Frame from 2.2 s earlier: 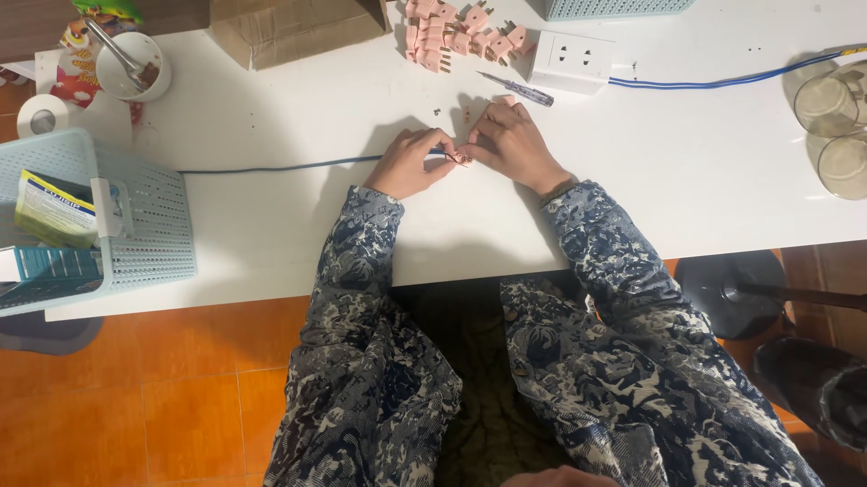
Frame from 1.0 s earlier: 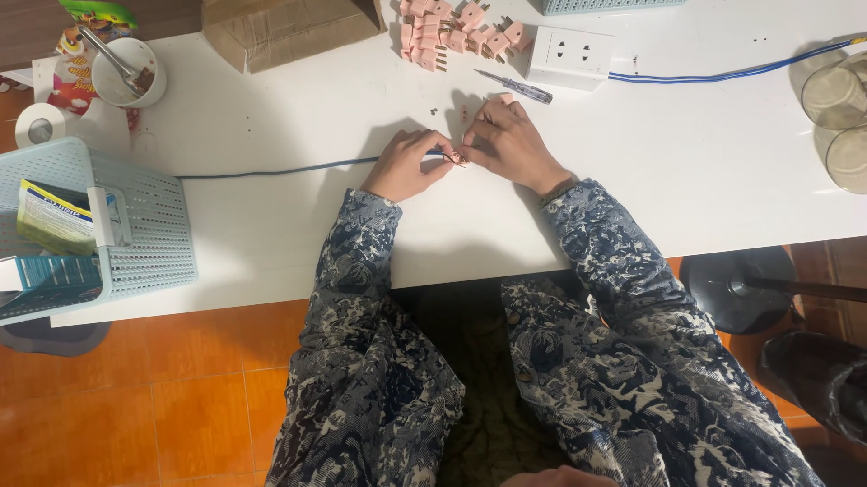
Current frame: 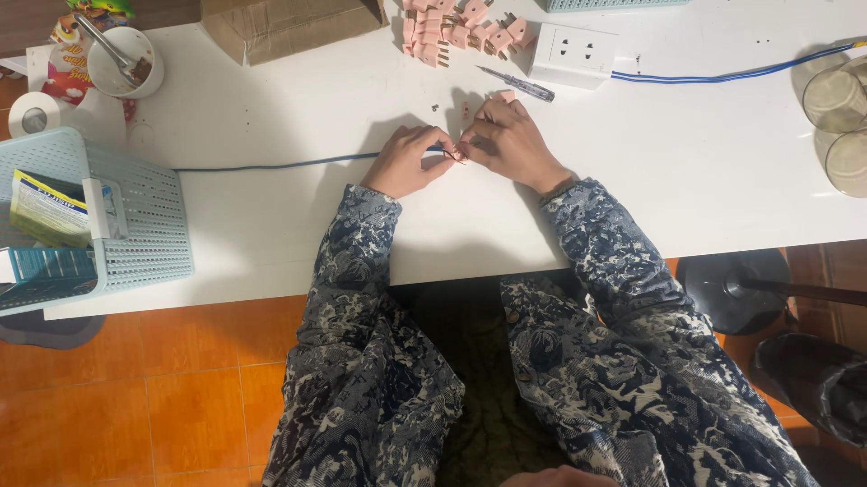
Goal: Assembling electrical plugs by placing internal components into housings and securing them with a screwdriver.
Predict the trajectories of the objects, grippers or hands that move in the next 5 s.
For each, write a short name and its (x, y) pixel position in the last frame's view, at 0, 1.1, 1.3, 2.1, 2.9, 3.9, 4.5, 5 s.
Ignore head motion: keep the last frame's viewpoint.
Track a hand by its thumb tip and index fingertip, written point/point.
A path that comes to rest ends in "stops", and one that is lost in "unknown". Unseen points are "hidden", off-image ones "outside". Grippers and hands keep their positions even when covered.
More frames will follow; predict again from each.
left hand: (447, 163)/(451, 150) (459, 149)/(452, 146) (461, 151)/(457, 147) (459, 164)/(459, 153) (458, 148)/(453, 146) (464, 156)/(458, 148) (453, 152)/(453, 140) (452, 154)/(454, 144)

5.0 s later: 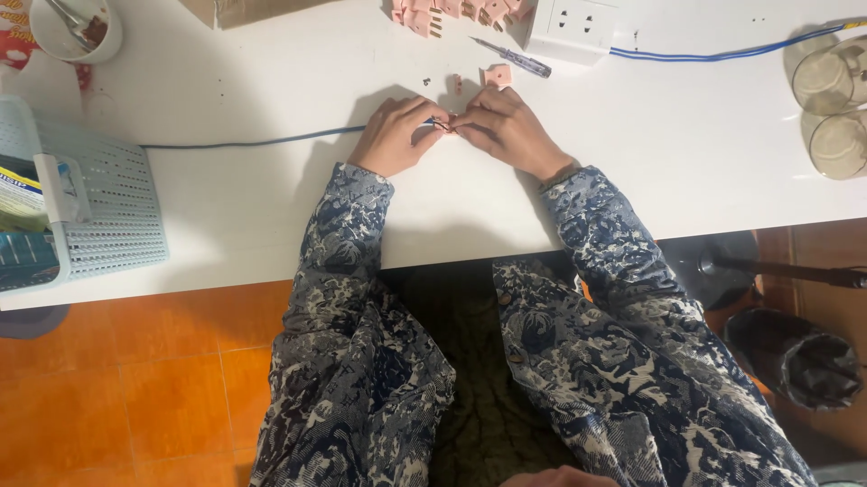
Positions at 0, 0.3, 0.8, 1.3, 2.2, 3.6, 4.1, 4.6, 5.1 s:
pink plug body with metal prongs: (447, 124) (447, 124) (448, 125) (453, 124) (450, 126) (440, 134) (440, 134) (440, 134) (464, 122)
blue plug cable: (282, 139) (279, 140) (282, 141) (289, 137) (293, 140) (273, 157) (273, 157) (273, 157) (292, 138)
small pink cable clamp: (458, 85) (458, 85) (458, 85) (458, 85) (458, 85) (452, 87) (455, 90) (454, 91) (469, 122)
left hand: (441, 132)/(443, 122) (439, 131)/(439, 129) (440, 131)/(439, 130) (443, 132)/(439, 129) (443, 135)/(442, 123) (439, 97)/(442, 90) (452, 102)/(454, 87) (458, 100)/(452, 86) (469, 134)/(463, 122)
right hand: (459, 135)/(453, 123) (453, 134)/(458, 121) (453, 133)/(452, 121) (454, 134)/(453, 122) (452, 137)/(457, 129) (512, 74)/(512, 64) (509, 76)/(511, 68) (513, 73)/(524, 85) (519, 49)/(513, 62)

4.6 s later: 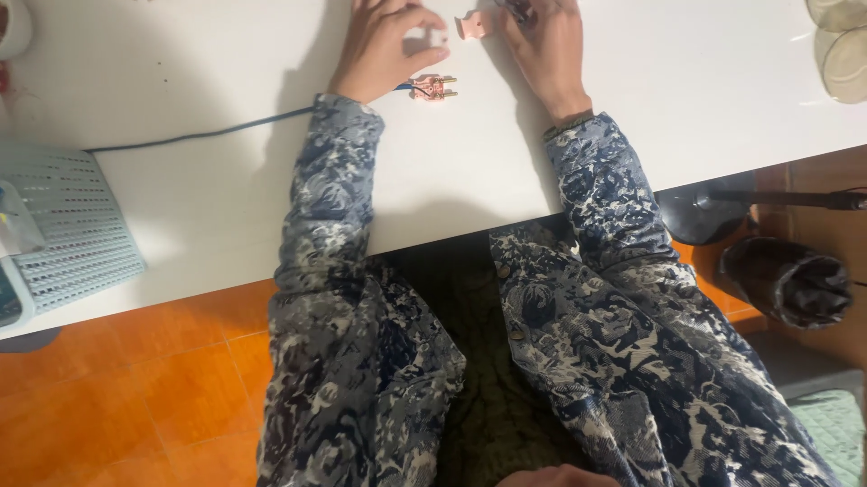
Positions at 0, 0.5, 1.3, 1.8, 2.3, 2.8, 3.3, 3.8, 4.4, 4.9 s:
pink plug body with metal prongs: (432, 88) (454, 74) (442, 78) (440, 76) (438, 69) (437, 68) (437, 69) (441, 73) (446, 72) (446, 67)
pink plug cover: (473, 26) (473, 26) (473, 26) (473, 26) (473, 26) (473, 26) (475, 19) (477, 16) (436, 72) (437, 67)
clear-handled screwdriver: (515, 9) (499, 2) (467, 32) (465, 36) (453, 43) (449, 46) (484, 1) (547, 17) (501, 40) (501, 37)
blue plug cable: (244, 127) (264, 109) (256, 113) stops
small pink cable clamp: (440, 38) (459, 74) (447, 79) (445, 77) (445, 73) (444, 70) (443, 66) (446, 73) hidden hidden
left hand: (447, 49)/(439, 32) (461, 88)/(454, 74) (450, 93)/(435, 76) (449, 93)/(431, 76) (449, 86)/(439, 60) (444, 82)/(435, 52) (451, 87)/(434, 64) (407, 33)/(388, 36) (405, 29)/(397, 35) (444, 60)/(434, 60)
right hand: (509, 9)/(521, 23) outside (477, 32)/(459, 4) (451, 49)/(459, 8) (444, 53)/(440, 22) (446, 47)/(443, 28) (491, 11)/outside (494, 25)/outside (449, 85)/(461, 56) (443, 81)/(459, 58)

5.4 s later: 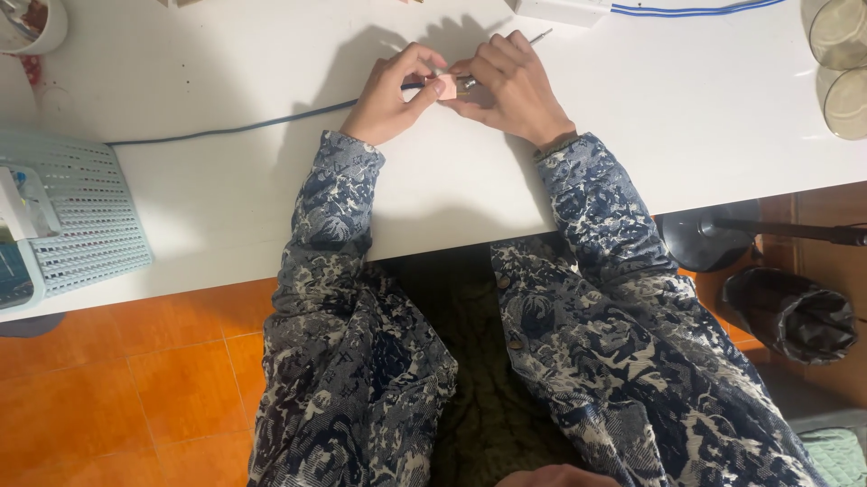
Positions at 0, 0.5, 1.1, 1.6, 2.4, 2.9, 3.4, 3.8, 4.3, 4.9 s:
pink plug body with metal prongs: (446, 88) (446, 53) (392, 1) (394, 7) (379, 12) (401, 10) (424, 31) (431, 42) stops
pink plug cover: (444, 87) (445, 51) outside (395, 6) (379, 13) (401, 10) (423, 32) (431, 42) stops
clear-handled screwdriver: (504, 60) (494, 41) (501, 55) (485, 45) (509, 31) (514, 47) (474, 57) (461, 64) (469, 56) (467, 58)
blue plug cable: (264, 123) (268, 118) (261, 119) (251, 126) (260, 144) (263, 127) (255, 137) (262, 142) stops
small dark screw: (430, 53) (430, 53) (430, 53) (431, 56) (484, 46) (485, 43) (444, 47) hidden hidden hidden
left hand: (442, 82)/(444, 69) (430, 54)/(432, 55) (387, 22)/outside (396, 25)/(392, 10) (381, 32)/(374, 16) (398, 30)/(393, 10) (426, 46)/(418, 28) (435, 59)/(429, 42) stops
right hand: (441, 96)/(457, 71) (442, 65)/(457, 40) (449, 70)/(457, 49) (433, 58)/(437, 45) (511, 33)/(492, 7) (489, 44)/(498, 43) (463, 61)/(452, 44) (452, 62)/(448, 50) (443, 57)/(448, 46) (437, 57)/(446, 47)

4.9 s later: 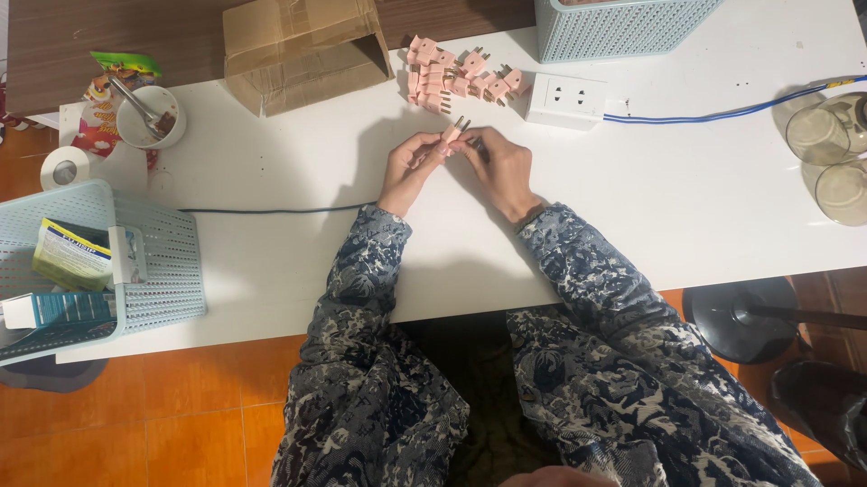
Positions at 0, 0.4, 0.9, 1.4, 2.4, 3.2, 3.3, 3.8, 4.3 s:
pink plug body with metal prongs: (452, 134) (426, 122) (413, 113) (423, 118) (437, 128) (434, 126) stops
pink plug cover: (452, 134) (426, 122) (413, 113) (423, 118) (440, 129) (436, 127) stops
clear-handled screwdriver: (478, 145) (514, 114) (477, 138) stops
left hand: (449, 146)/(451, 138) (417, 130)/(423, 120) (404, 122)/(411, 111) (415, 127)/(418, 118) (443, 142)/(430, 131) (438, 139)/(426, 131) stops
right hand: (454, 145)/(461, 137) (500, 115)/(490, 108) (474, 143)/(469, 129) (469, 145)/(468, 133) (470, 152)/(483, 138) (475, 134)/(474, 132) (469, 150)/(480, 129) (470, 145)/(481, 124) (469, 143)/(471, 143)

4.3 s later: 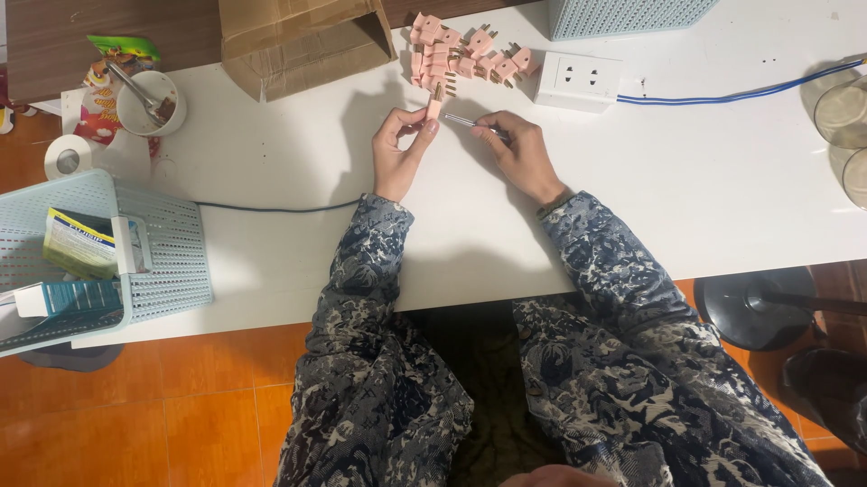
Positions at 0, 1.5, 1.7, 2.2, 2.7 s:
pink plug body with metal prongs: (433, 108) (442, 135) (432, 144) (449, 151) (454, 157)
pink plug cover: (435, 110) (442, 135) (432, 144) (449, 151) (454, 157)
white socket box with blue cord: (578, 80) (515, 111) (468, 149) (473, 163) (472, 167)
blue plug cable: (309, 210) (308, 181) (307, 173) (310, 168) (313, 187)
left hand: (437, 122)/(427, 116) (428, 146)/(435, 136) (413, 147)/(429, 145) (448, 161)/(456, 165) (465, 169)/(450, 146)
right hand: (474, 127)/(476, 127) (497, 138)/(520, 81) (458, 175)/(470, 114) (454, 191)/(459, 136) (459, 192)/(454, 153)

